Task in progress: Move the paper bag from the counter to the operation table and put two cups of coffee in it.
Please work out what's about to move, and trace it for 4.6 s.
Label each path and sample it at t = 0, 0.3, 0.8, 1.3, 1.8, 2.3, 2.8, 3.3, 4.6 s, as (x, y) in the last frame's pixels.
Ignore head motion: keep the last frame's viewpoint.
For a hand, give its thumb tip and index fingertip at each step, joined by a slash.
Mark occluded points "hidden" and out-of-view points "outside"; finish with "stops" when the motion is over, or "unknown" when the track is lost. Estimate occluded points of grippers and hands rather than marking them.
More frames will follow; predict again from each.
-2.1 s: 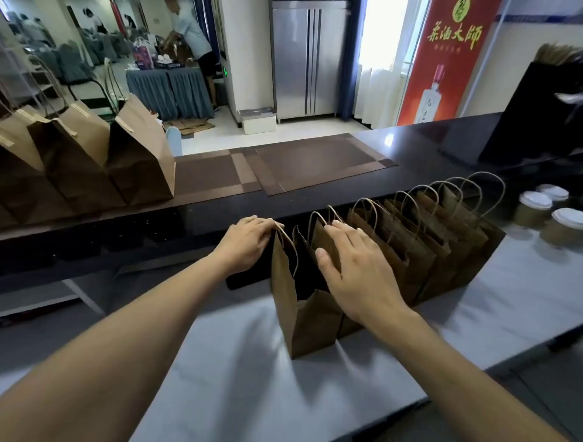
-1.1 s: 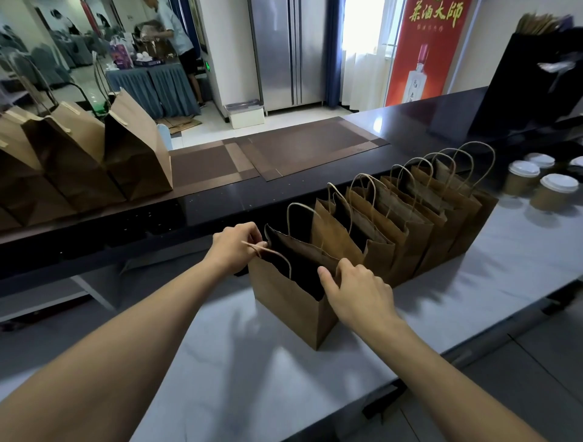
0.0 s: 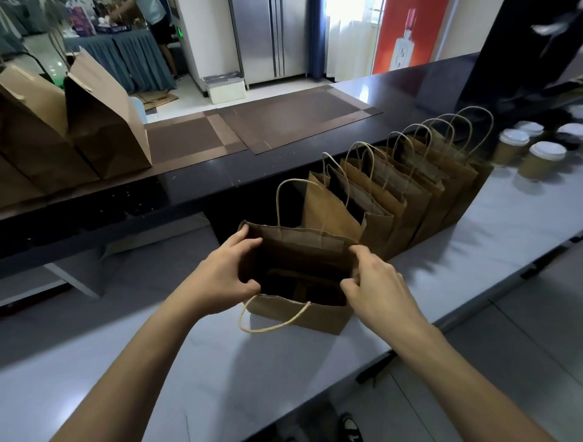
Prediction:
brown paper bag with handles: (297, 278) (315, 285) (384, 292) (503, 303) outside outside outside outside outside
left hand: (255, 284)/(262, 235) (271, 299)/(276, 243) (346, 311)/(345, 243) (462, 318)/(463, 245) outside outside outside outside outside
right hand: (347, 273)/(350, 239) (368, 282)/(370, 246) (441, 293)/(440, 255) (567, 311)/(559, 270) outside outside outside outside outside

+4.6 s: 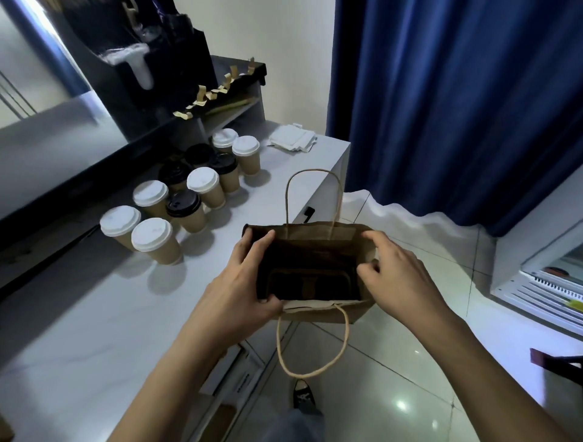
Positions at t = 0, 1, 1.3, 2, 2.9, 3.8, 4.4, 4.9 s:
brown paper bag with handles: (310, 272) (261, 178) (256, 168) (262, 161) (261, 155) (264, 151) (266, 152) (265, 159)
paper coffee cup with white lid: (247, 153) (247, 153) (247, 153) (247, 153) (245, 149) (251, 121) (268, 70) (265, 112)
left hand: (280, 295)/(273, 226) (248, 197)/(224, 151) (252, 186)/(221, 149) (261, 181)/(223, 152) (261, 174)/(221, 148) (264, 166)/(223, 147) stops
right hand: (362, 258)/(361, 228) (287, 158)/(280, 140) (277, 149)/(266, 137) (266, 139)/(258, 137) (244, 157)/(247, 133) (247, 126)/(245, 102) (266, 66)/(256, 50) (274, 121)/(246, 98)

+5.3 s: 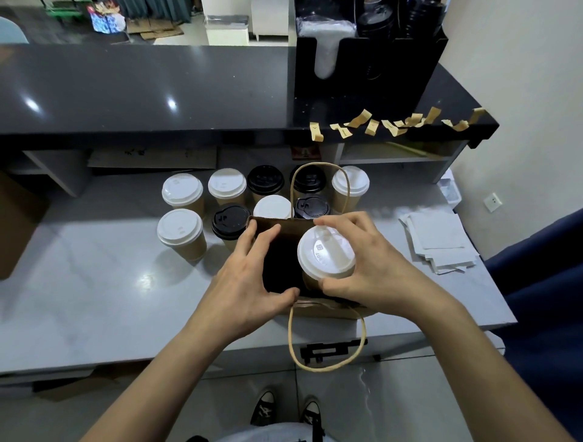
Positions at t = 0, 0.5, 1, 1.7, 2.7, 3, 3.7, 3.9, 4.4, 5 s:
brown paper bag with handles: (305, 278) (318, 275) (315, 274) (315, 273) (325, 270) (321, 267) (326, 263) (328, 259) (328, 260) (325, 266)
paper coffee cup with white lid: (324, 256) (294, 263) (283, 272) (283, 273) (291, 272) stops
paper coffee cup with white lid: (349, 187) (349, 187) (349, 187) (349, 187) (349, 187) (349, 187) (348, 185) (347, 185) (348, 186) (371, 187)
left hand: (298, 295)/(282, 222) (297, 297)/(278, 222) (297, 299)/(277, 222) (298, 295)/(279, 220) (302, 291)/(280, 218) (301, 291)/(275, 217) (308, 289)/(277, 218) (310, 288)/(279, 218) (311, 292)/(280, 220) (309, 295)/(279, 227)
right hand: (324, 284)/(315, 222) (295, 288)/(280, 232) (288, 292)/(270, 246) (289, 290)/(270, 245) (360, 214)/(354, 209) (374, 205)/(371, 198) (341, 190)/(365, 167) (333, 192)/(366, 163) (337, 191)/(365, 167) (358, 192)/(388, 166)

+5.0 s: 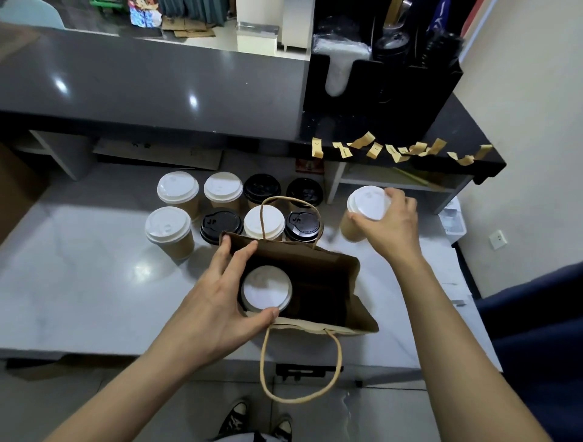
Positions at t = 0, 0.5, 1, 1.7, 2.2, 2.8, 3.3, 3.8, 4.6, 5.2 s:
brown paper bag with handles: (301, 287) (298, 298) (296, 299) (286, 305) (290, 298) (291, 296) (291, 296) (292, 296) (298, 299) (350, 295)
paper coffee cup with white lid: (364, 211) (400, 220) (405, 232) (315, 268) (335, 275) (326, 282) (320, 290) (320, 293) (378, 289) (378, 289)
left hand: (279, 315)/(259, 240) (278, 311)/(259, 239) (278, 307)/(259, 237) (283, 307)/(262, 237) (282, 307)/(262, 237) (284, 310)/(266, 239) (282, 312)/(264, 239) (283, 316)/(267, 241) (287, 315)/(278, 239) (334, 322)/(330, 246)
right hand: (351, 214)/(385, 191) (385, 226)/(434, 193) (382, 258)/(438, 194) (295, 302)/(326, 230) (327, 308)/(332, 246) (335, 300)/(323, 255) (329, 296)/(317, 265) (334, 285)/(324, 280) (370, 289)/(371, 277) (416, 282)/(412, 264)

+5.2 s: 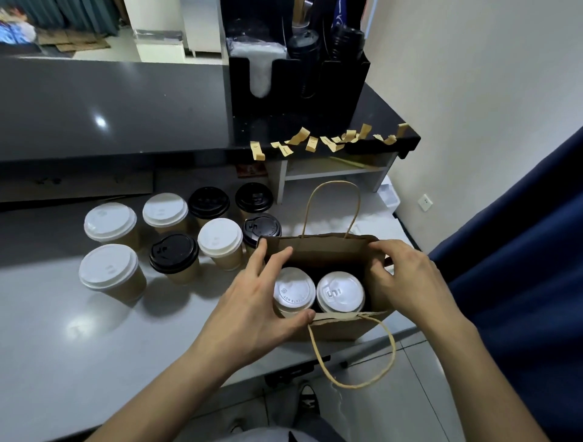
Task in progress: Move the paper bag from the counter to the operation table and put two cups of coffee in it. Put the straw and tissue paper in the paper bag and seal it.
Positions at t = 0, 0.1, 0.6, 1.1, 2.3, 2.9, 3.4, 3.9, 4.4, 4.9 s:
brown paper bag with handles: (325, 288) (333, 281) (360, 248) (364, 251) (368, 165) stops
left hand: (316, 318)/(294, 245) (326, 306)/(301, 238) (354, 270)/(315, 215) (337, 261)/(312, 217) (355, 18)/outside outside outside outside outside outside
right hand: (377, 258)/(370, 243) (381, 251)/(373, 237) (382, 223)/(373, 211) (376, 227)/(374, 215) (383, 25)/(380, 22) outside outside outside outside outside

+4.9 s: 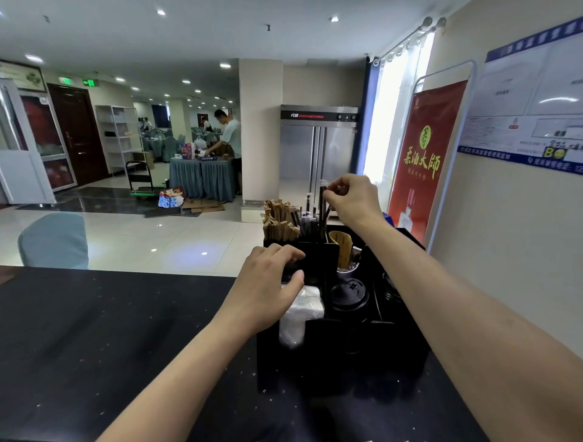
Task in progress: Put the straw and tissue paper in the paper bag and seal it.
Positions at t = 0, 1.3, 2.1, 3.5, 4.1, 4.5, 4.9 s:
wrapped black straws: (323, 211) (343, 335) (342, 367) outside outside outside outside
left hand: (301, 269)/(304, 252) (337, 350)/(350, 349) (329, 410)/(341, 425) outside outside outside outside
right hand: (327, 189)/(329, 188) (347, 274)/(351, 269) (350, 362)/(335, 361) outside outside outside outside

